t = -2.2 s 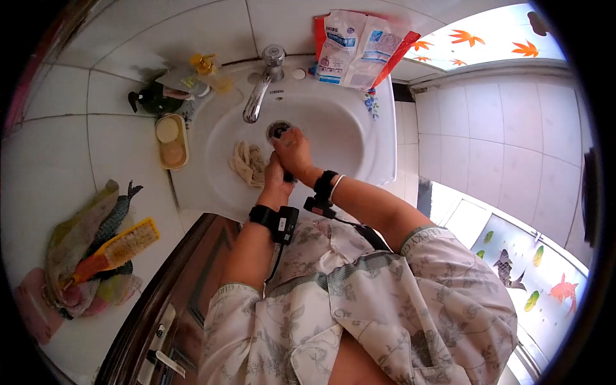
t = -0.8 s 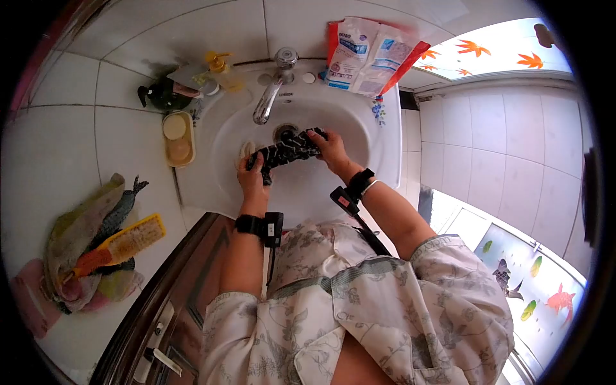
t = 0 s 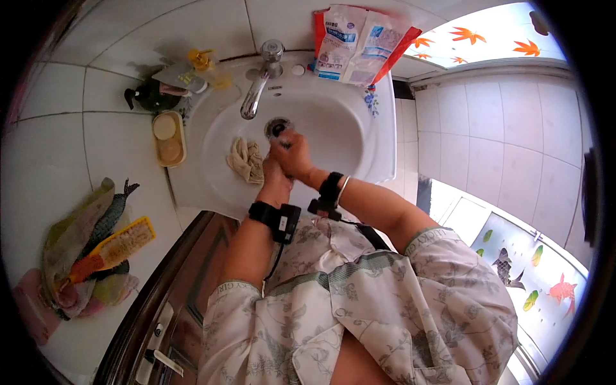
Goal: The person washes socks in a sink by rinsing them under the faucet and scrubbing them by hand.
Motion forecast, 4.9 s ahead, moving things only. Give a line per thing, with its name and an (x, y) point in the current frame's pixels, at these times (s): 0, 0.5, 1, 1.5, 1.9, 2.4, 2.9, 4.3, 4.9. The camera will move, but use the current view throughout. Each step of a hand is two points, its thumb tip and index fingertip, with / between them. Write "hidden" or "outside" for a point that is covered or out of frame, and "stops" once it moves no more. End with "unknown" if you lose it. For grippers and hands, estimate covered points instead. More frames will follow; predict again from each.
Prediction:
black sock with white stripes: (285, 144) (291, 166) (289, 163) (287, 156) (287, 157) (277, 154) (284, 150) (263, 128) (257, 125)
left hand: (281, 144)/(288, 141) (277, 145)/(285, 146) (272, 144)/(281, 144) (274, 147)/(280, 145) (277, 153)/(290, 151) (263, 141)/(279, 137) (267, 140)/(280, 138) (250, 119)/(249, 125) (237, 119)/(244, 126)
right hand: (274, 144)/(279, 139) (276, 137)/(280, 137) (278, 134)/(283, 135) (290, 135)/(290, 131) (289, 144)/(282, 133) (265, 156)/(272, 143) (275, 135)/(281, 136) (276, 195)/(293, 167) (274, 194)/(285, 177)

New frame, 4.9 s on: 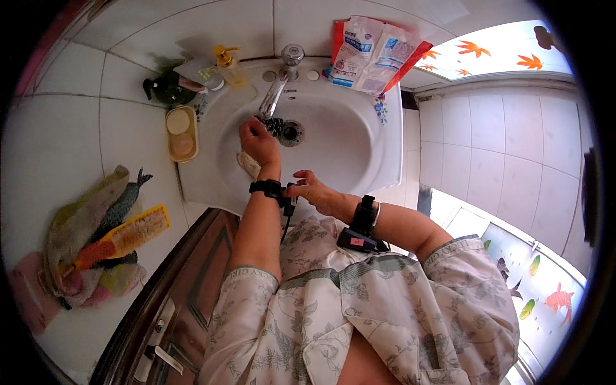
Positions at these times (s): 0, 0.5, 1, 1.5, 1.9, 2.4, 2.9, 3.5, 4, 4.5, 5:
black sock with white stripes: (272, 126) (271, 131) (287, 139) (288, 148) (293, 155) (299, 164) (305, 158) (288, 161) (299, 178) (300, 164) (305, 157)
left hand: (253, 118)/(258, 126) (245, 130)/(253, 134) (274, 127)/(275, 134) (272, 134)/(282, 138) (277, 140)/(289, 142) (284, 145)/(295, 149) (296, 147)/(297, 156) (280, 142)/(290, 145) (288, 148)/(297, 148) (286, 150)/(296, 153) (293, 172)/(286, 161)
right hand: (285, 193)/(295, 178) (285, 194)/(292, 178) (301, 135)/(302, 142) (283, 148)/(286, 142) (283, 142)/(285, 143) (290, 137)/(290, 142) (305, 129)/(305, 138) (298, 143)/(300, 143) (289, 144)/(293, 147) (300, 132)/(297, 135) (318, 136)/(309, 138)

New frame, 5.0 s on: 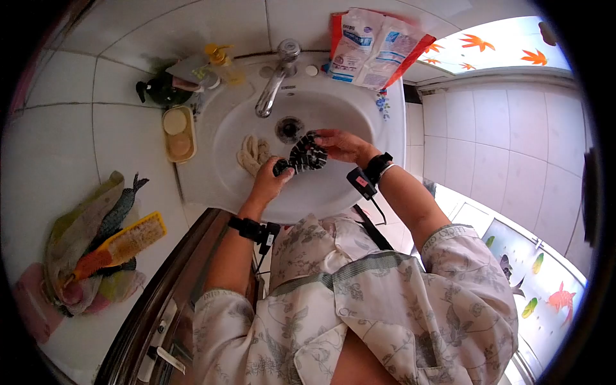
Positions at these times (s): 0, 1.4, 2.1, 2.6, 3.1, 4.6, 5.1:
black sock with white stripes: (305, 155) (300, 160) (291, 158) (293, 161) (299, 172) (297, 174) (287, 159)
left hand: (292, 170)/(286, 159) (289, 145)/(300, 148) (277, 156)/(280, 156) (282, 145)/(295, 140) (286, 149)/(299, 147) (288, 150)/(299, 150) (276, 156)/(286, 154)
right hand: (318, 133)/(308, 136) (288, 142)/(292, 143) (310, 133)/(300, 132) (280, 158)/(288, 155) (290, 135)/(293, 140) (287, 139)/(293, 147) (308, 130)/(306, 139)

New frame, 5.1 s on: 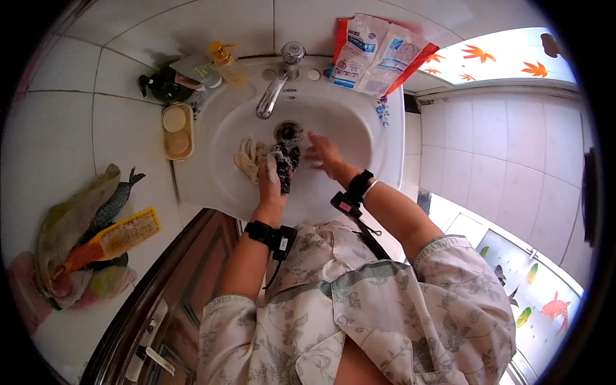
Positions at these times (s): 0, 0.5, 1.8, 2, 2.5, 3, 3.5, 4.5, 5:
black sock with white stripes: (285, 163) (302, 162) (284, 156) (294, 168) (294, 170) (298, 152) (292, 152) (293, 157) (300, 154)
left hand: (274, 159)/(284, 157) (290, 170)/(289, 146) (273, 151)/(285, 147) (279, 150)/(291, 148) (283, 153)/(294, 152) (282, 151)/(275, 146) (295, 159)/(296, 161) (283, 167)/(280, 159) (283, 156)/(285, 156)
right hand: (308, 134)/(305, 143) (309, 174)/(302, 159) (280, 148)/(284, 148) (285, 145)/(288, 146) (284, 150)/(286, 150) (311, 119)/(315, 129) (311, 132)/(307, 138) (303, 128)/(297, 131) (307, 127)/(305, 129)

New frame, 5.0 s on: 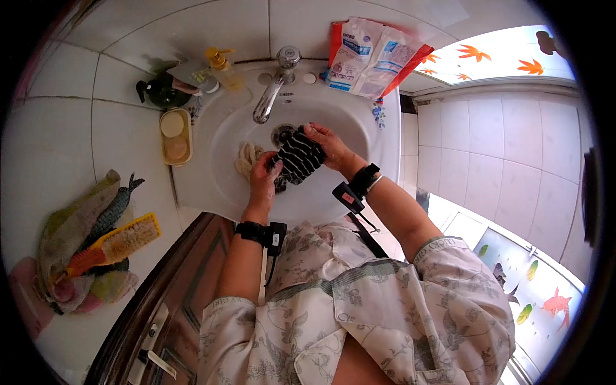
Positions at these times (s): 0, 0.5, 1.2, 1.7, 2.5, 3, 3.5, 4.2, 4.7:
black sock with white stripes: (297, 157) (281, 155) (284, 162) (299, 187) (292, 166) (297, 168) (299, 154) hidden hidden
left hand: (281, 159)/(282, 159) (272, 146)/(287, 148) (280, 149)/(291, 161) (273, 152)/(285, 154) (262, 152)/(267, 151) (283, 158)/(284, 158) (270, 153)/(272, 150) (275, 145)/(290, 150) (279, 151)/(286, 156)
right hand: (304, 130)/(301, 133) (280, 152)/(286, 160) (280, 157)/(284, 165) (277, 152)/(281, 158) (302, 131)/(294, 141) (295, 144)/(293, 145) (307, 130)/(304, 139) (280, 147)/(287, 155) (272, 154)/(277, 157)

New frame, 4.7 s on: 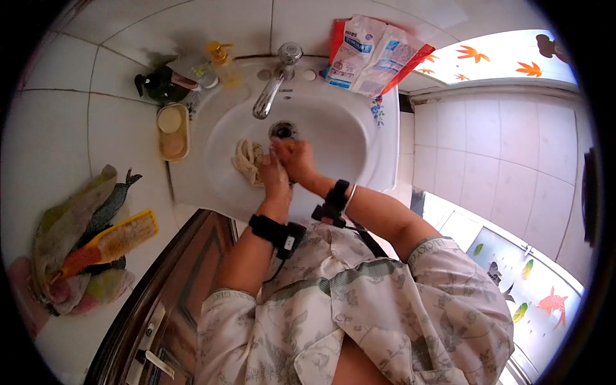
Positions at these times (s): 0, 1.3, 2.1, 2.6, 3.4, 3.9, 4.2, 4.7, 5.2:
black sock with white stripes: hidden (292, 167) (284, 161) (287, 158) (283, 151) (299, 187) (303, 180) (285, 151) (305, 151)
left hand: (278, 147)/(284, 152) (297, 164)/(288, 158) (279, 161)/(272, 168) (270, 155)/(272, 159) (268, 149)/(283, 154) (275, 148)/(283, 157) (280, 145)/(289, 157) (268, 139)/(268, 139) (289, 152)/(288, 152)
right hand: (271, 151)/(276, 154) (302, 133)/(298, 134) (304, 139)/(297, 140) (303, 134)/(296, 135) (273, 148)/(278, 160) (281, 142)/(287, 156) (288, 138)/(289, 148) (303, 151)/(301, 143) (317, 132)/(315, 134)

